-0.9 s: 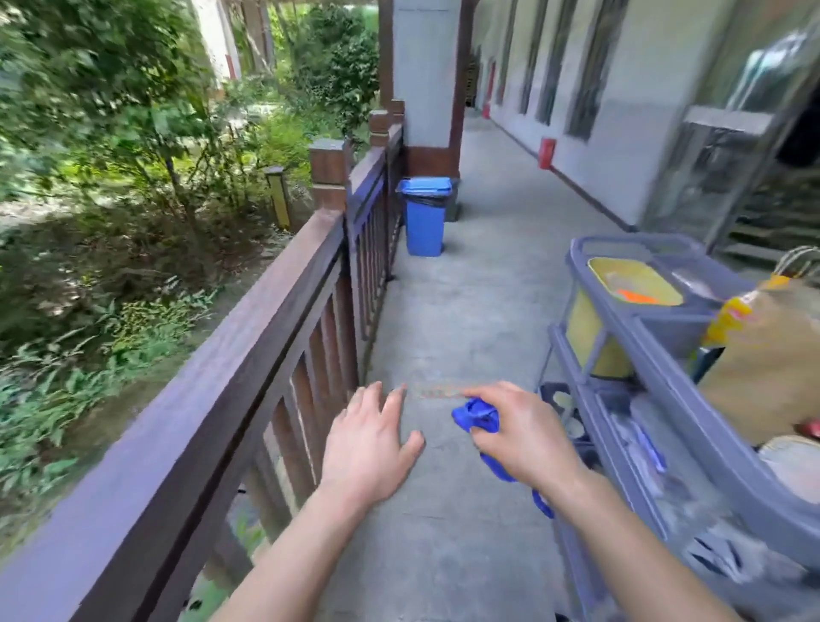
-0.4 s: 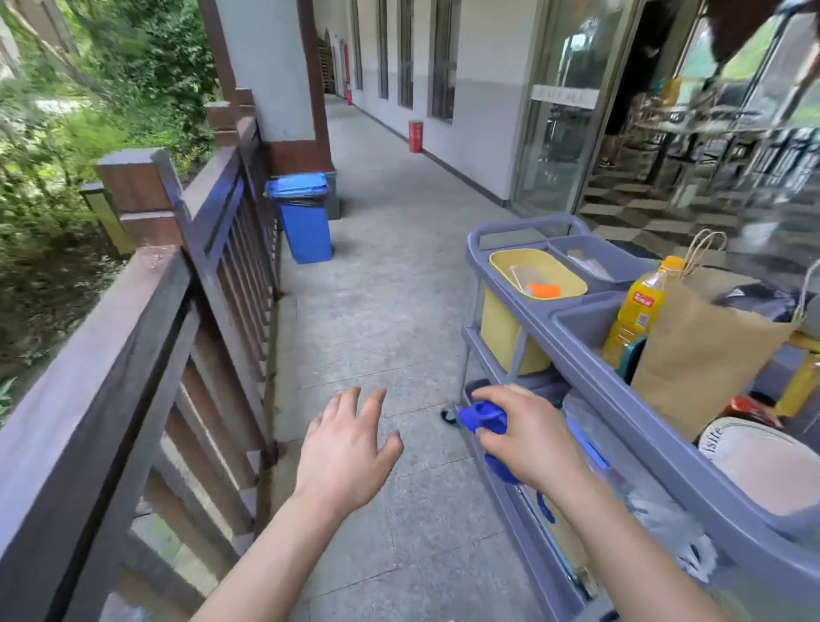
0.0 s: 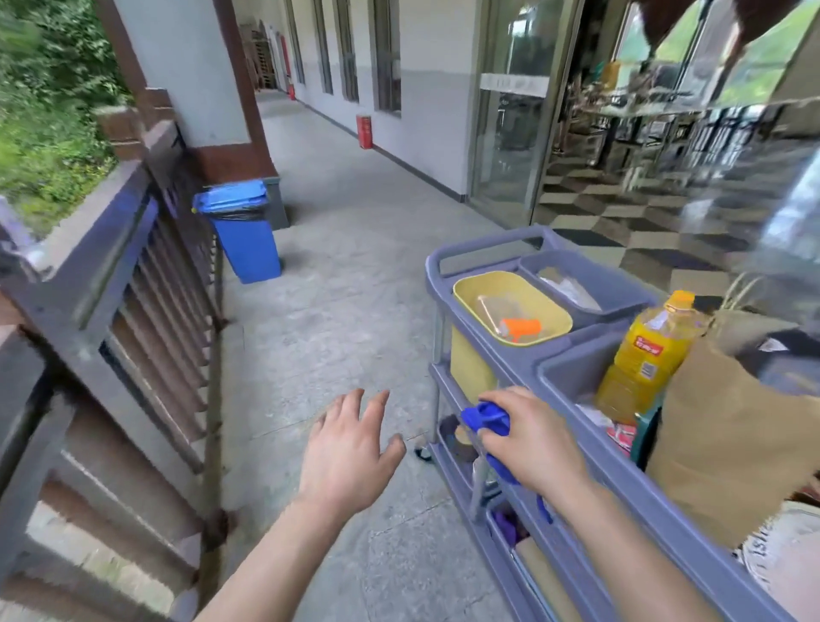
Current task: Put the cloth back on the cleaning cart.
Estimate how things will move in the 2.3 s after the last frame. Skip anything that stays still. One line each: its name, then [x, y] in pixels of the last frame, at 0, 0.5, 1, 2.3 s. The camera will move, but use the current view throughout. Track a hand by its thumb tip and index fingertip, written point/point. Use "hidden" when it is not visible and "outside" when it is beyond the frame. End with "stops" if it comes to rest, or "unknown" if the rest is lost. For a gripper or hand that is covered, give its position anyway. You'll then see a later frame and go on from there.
blue cloth: [491, 423] [507, 350] [538, 335] [548, 333]
left hand: [397, 430]/[382, 388] [440, 333]/[442, 309] [479, 319]/[488, 304] [506, 331]/[512, 331]
right hand: [487, 434]/[476, 399] [503, 356]/[504, 331] [535, 336]/[547, 320] [532, 337]/[552, 332]

